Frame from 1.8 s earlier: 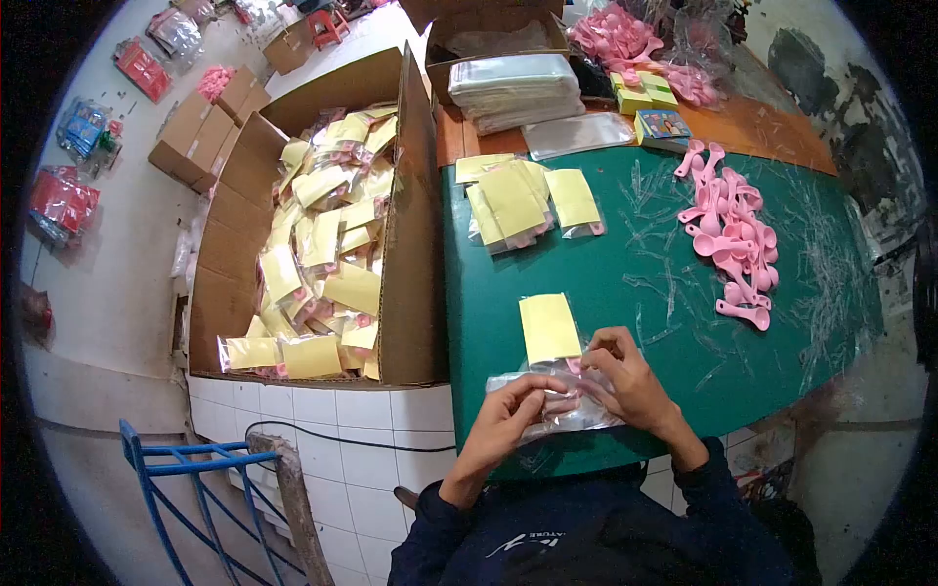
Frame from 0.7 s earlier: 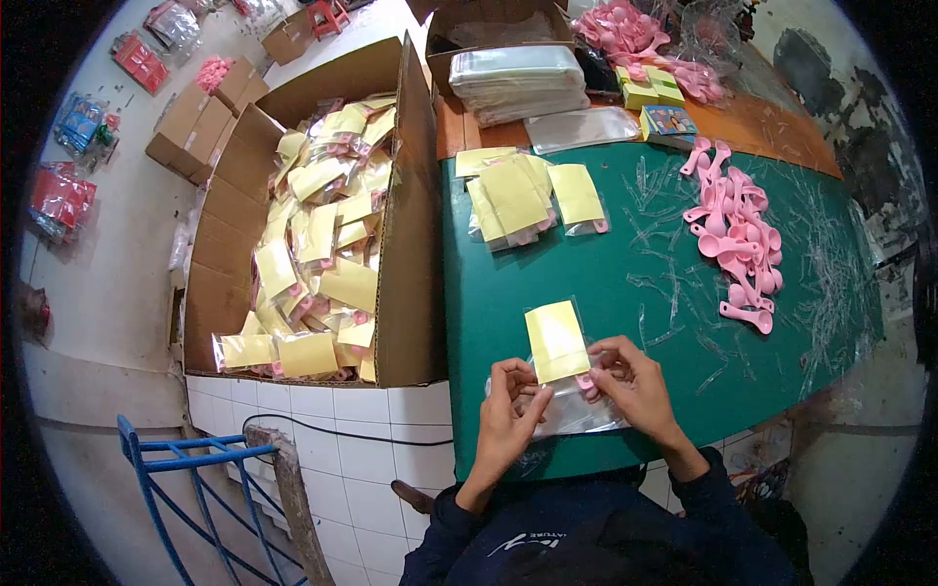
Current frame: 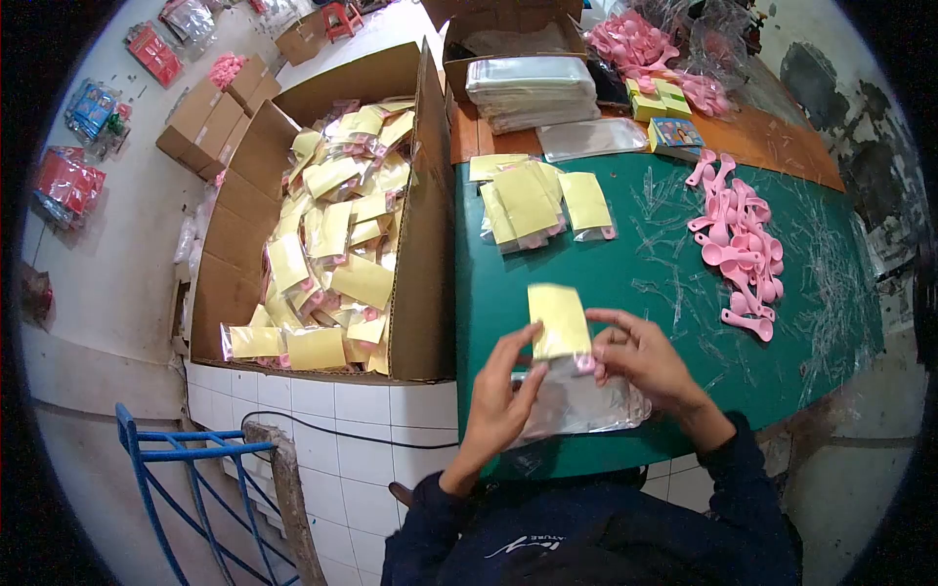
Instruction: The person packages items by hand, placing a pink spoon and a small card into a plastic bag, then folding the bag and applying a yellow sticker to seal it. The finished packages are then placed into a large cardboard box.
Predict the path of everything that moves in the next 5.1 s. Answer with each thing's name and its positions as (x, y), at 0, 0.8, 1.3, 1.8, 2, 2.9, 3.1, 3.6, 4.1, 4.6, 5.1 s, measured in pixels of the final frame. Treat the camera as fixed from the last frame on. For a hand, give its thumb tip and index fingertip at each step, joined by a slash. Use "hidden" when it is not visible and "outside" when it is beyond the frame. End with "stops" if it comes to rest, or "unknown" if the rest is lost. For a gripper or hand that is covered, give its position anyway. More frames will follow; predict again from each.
packed clear bag with yellow card and pink spoon: (560, 327) (516, 145) stops
clear plastic bag: hidden (585, 380) (588, 385) (575, 376) (572, 372) (574, 381) (574, 371) (558, 338) (549, 336) (555, 342) (562, 342)
pink plastic spoon: (747, 322) (747, 319) (748, 338) (745, 329) (730, 333) (621, 358) (624, 344) (565, 347) (550, 349) (550, 360) (553, 360)
picture card with yellow back: hidden hidden hidden hidden hidden hidden hidden hidden (676, 130) (626, 232) (617, 308)
left hand: (546, 366)/(537, 322) (572, 370)/(559, 342) (585, 390)/(580, 378) (570, 375)/(565, 351) (569, 367)/(568, 348) (593, 373)/(597, 340) (587, 354)/(599, 342) (555, 303)/(583, 305) (535, 303)/(564, 306) (550, 300)/(575, 305) (557, 307)/(575, 317)
right hand: (597, 349)/(587, 315) (732, 328)/(731, 309) (769, 308)/(770, 280) (749, 342)/(755, 320) (774, 330)/(772, 301) (637, 344)/(657, 310) (644, 328)/(664, 297) (675, 159)/(634, 171) (697, 125)/(707, 120) (654, 219)/(665, 205) (647, 290)/(652, 273)

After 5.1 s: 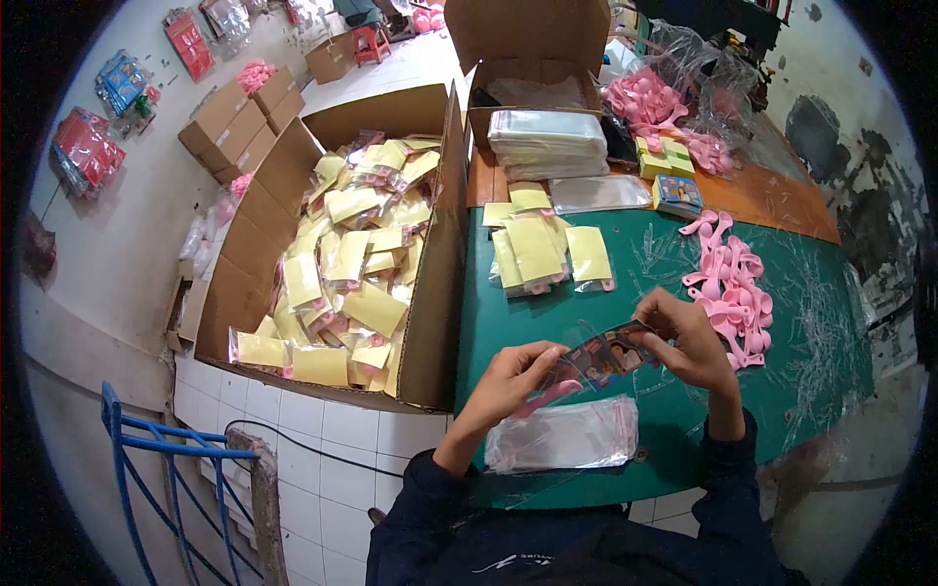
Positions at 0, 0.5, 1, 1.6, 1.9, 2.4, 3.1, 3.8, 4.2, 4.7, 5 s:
clear plastic bag: (557, 381) (562, 380) (569, 378) (592, 383) (588, 361) (597, 335) (581, 337) (576, 351) (574, 351) (568, 350) (566, 359)
pink plastic spoon: (548, 396) (557, 395) (563, 391) (588, 395) (583, 374) (596, 342) hidden hidden hidden (580, 379) (585, 382)
picture card with yellow back: (610, 352) (624, 349) (622, 352) (611, 376) (590, 351) (590, 326) (580, 325) (575, 341) (574, 341) (569, 341) (566, 349)
left hand: (555, 348)/(571, 359) (568, 351)/(583, 361) (569, 350)/(582, 360) (591, 380)/(589, 332) (550, 378)/(546, 326) (543, 361)/(520, 314) (550, 397)/(530, 355) (558, 403)/(549, 352) (560, 392)/(547, 343) (552, 387)/(564, 377) (545, 404)/(558, 397)
right hand: (638, 337)/(643, 322) (654, 333)/(659, 320) (654, 339)/(659, 327) (616, 380)/(609, 368) (616, 352)/(619, 341) (617, 338)/(617, 324) (586, 406)/(584, 393) (578, 421)/(581, 405) (576, 431)/(581, 418) (709, 313)/(717, 283) (589, 413)/(595, 390)

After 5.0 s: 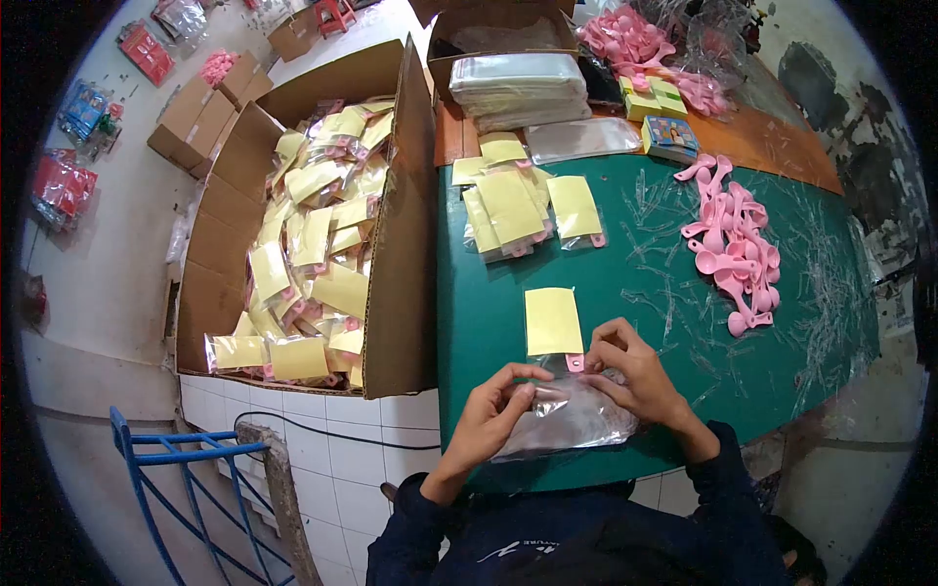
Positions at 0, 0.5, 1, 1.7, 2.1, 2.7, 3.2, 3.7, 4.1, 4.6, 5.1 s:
clear plastic bag: (554, 331) (554, 329) (556, 325) (555, 329) (541, 213) (551, 207) stops
pink plastic spoon: (575, 360) (578, 361) (581, 357) (583, 363) (570, 251) hidden hidden hidden hidden hidden hidden
picture card with yellow back: (553, 321) (553, 322) (554, 320) (554, 324) (539, 207) (551, 202) stops
clear plastic bag: hidden hidden hidden hidden hidden (566, 400) (563, 399) (553, 390) (563, 390) (592, 390) (574, 425)
pink plastic spoon: hidden hidden hidden hidden hidden (752, 297) (631, 353) (630, 350) (605, 356) (613, 394) (576, 439)
left hand: (531, 388)/(547, 377) (544, 381)/(536, 374) (544, 369)/(528, 346) (540, 367)/(538, 346) (513, 274)/(499, 242) (567, 387)/(566, 369) (571, 377)/(556, 369) (572, 382)/(566, 362) (577, 381)/(583, 367) (550, 390)/(564, 386) (567, 407)/(569, 403)
right hand: (583, 392)/(588, 366) (588, 368)/(593, 361) (589, 347)/(597, 340) (591, 357)/(586, 329) (746, 315)/(741, 294) (757, 300)/(762, 294) (651, 335)/(659, 314) (664, 331)/(679, 302) (661, 344)/(660, 305) (701, 147)/(704, 147) (699, 120)/(701, 112)

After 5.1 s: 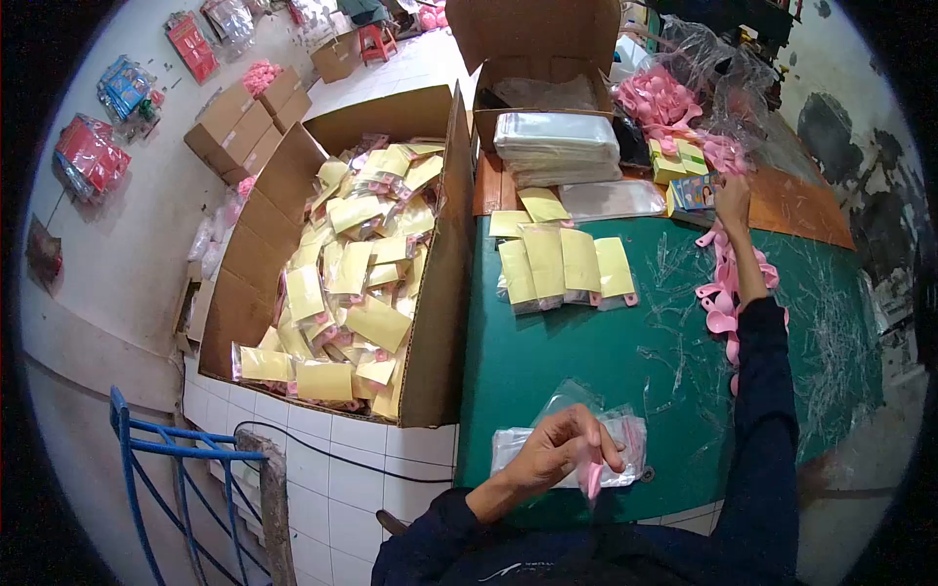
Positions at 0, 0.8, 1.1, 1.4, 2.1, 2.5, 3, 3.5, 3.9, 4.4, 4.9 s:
clear plastic bag: (589, 463) (596, 396) (591, 400) (603, 401) (607, 345) (593, 338) (598, 346) (548, 385) (548, 396) (542, 395) (554, 400)
pink plastic spoon: (591, 475) (604, 404) (589, 409) (598, 414) (604, 364) (591, 358) (596, 362) (567, 415) (564, 421) (559, 429) (577, 425)
picture card with yellow back: (695, 192) (644, 358) (645, 368) (618, 389) (603, 339) (583, 331) (593, 340) (545, 380) (547, 390) (542, 390) (552, 394)
left hand: (585, 447)/(586, 444) (595, 374)/(600, 345) (595, 377)/(604, 352) (611, 392)/(606, 332) (565, 365)/(565, 338) (556, 354)/(563, 338) (538, 386)/(519, 349) (535, 461)/(520, 422) (541, 450)/(524, 404) (539, 448)/(560, 437) (536, 463)/(551, 450)
right hand: (720, 184)/(723, 177) (680, 353)/(670, 332) (679, 351)/(666, 333) (630, 395)/(635, 378) (638, 354)/(643, 340) (645, 359)/(625, 326) (632, 365)/(637, 356) (562, 474)/(560, 454) (554, 478)/(557, 462) (735, 297)/(735, 287) (589, 437)/(587, 426)

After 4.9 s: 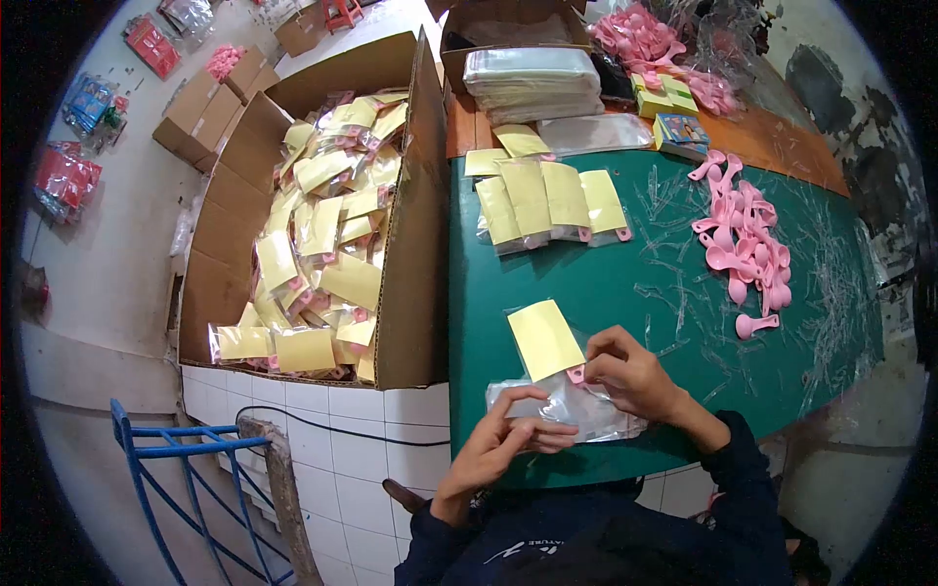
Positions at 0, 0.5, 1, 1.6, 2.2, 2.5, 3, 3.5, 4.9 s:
clear plastic bag: (548, 347) (547, 347) (547, 349) (555, 194) (565, 153) stops
pink plastic spoon: (576, 374) (581, 374) (584, 375) (583, 236) hidden hidden hidden hidden hidden
picture card with yellow back: (545, 340) (544, 342) (544, 345) (552, 187) (565, 150) stops
clear plastic bag: hidden hidden hidden hidden (570, 388) (568, 367) (560, 369) (563, 350) (570, 335)
pink plastic spoon: (756, 324) (756, 324) (756, 324) (756, 324) (756, 324) (750, 324) (744, 305) (639, 254) (632, 276)
left hand: (534, 419)/(549, 403) (549, 403)/(542, 401) (550, 397)/(535, 388) (532, 343)/(514, 301) (560, 362)/(556, 346) (567, 359)/(566, 355) (561, 354)/(561, 357) (578, 313)/(576, 311) (583, 318)/(593, 295)
right hand: (591, 386)/(587, 374) (589, 376)/(591, 369) (587, 361)/(592, 356) (613, 244)/(606, 209) (788, 323)/(789, 299) (778, 334)/(778, 313) (771, 317)/(773, 307) (665, 212)/(664, 189) (656, 242)/(655, 218)

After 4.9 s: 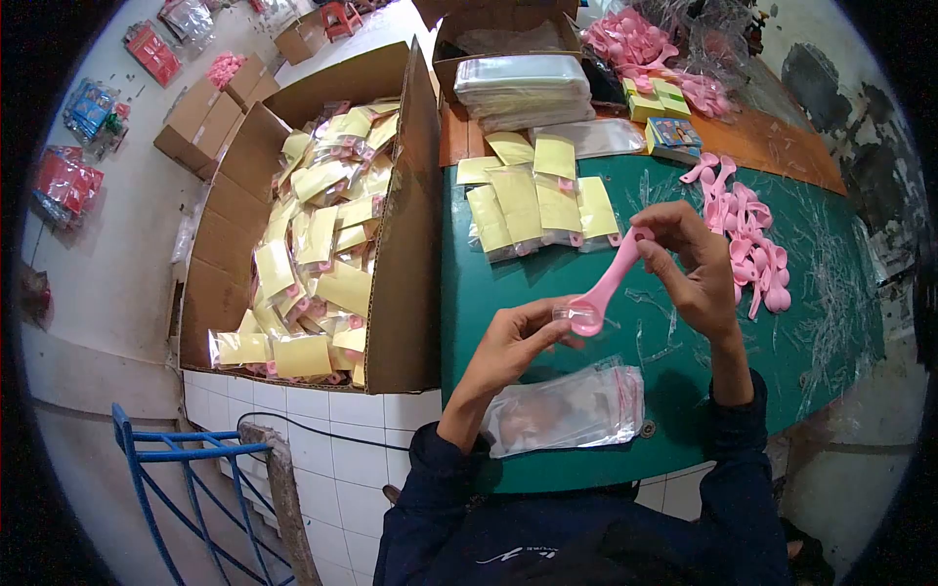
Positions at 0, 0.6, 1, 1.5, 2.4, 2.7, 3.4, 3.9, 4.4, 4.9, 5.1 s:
clear plastic bag: (557, 340) (558, 343) (554, 354) (573, 432) (553, 373) (557, 367) (571, 365) (573, 348) (542, 343) (542, 352) (543, 360)
pink plastic spoon: (610, 281) (583, 323) (559, 369) (553, 378) (540, 397) (544, 386) (560, 381) (561, 358) (563, 374) (566, 387) (567, 392)
picture card with yellow back: hidden hidden hidden (671, 132) (662, 155) (624, 316) (573, 356) (567, 340) (540, 335) (541, 344) (542, 353)
left hand: (569, 323)/(580, 300) (567, 312)/(588, 301) (556, 311)/(582, 311) (556, 414)/(594, 414) (563, 325)/(591, 325) (565, 325)/(582, 328) (533, 394)/(529, 325) (525, 386)/(495, 328) (527, 423)/(500, 374) (527, 422)/(503, 370) (532, 419)/(508, 366)
right hand: (639, 247)/(637, 223) (604, 295)/(604, 268) (586, 374)/(576, 336) (681, 130)/(691, 130) (688, 147)/(685, 135) (666, 298)/(668, 282) (615, 356)/(623, 344) (606, 366)/(610, 344) (554, 434)/(553, 415) (553, 445)/(557, 425) (547, 456)/(548, 439)

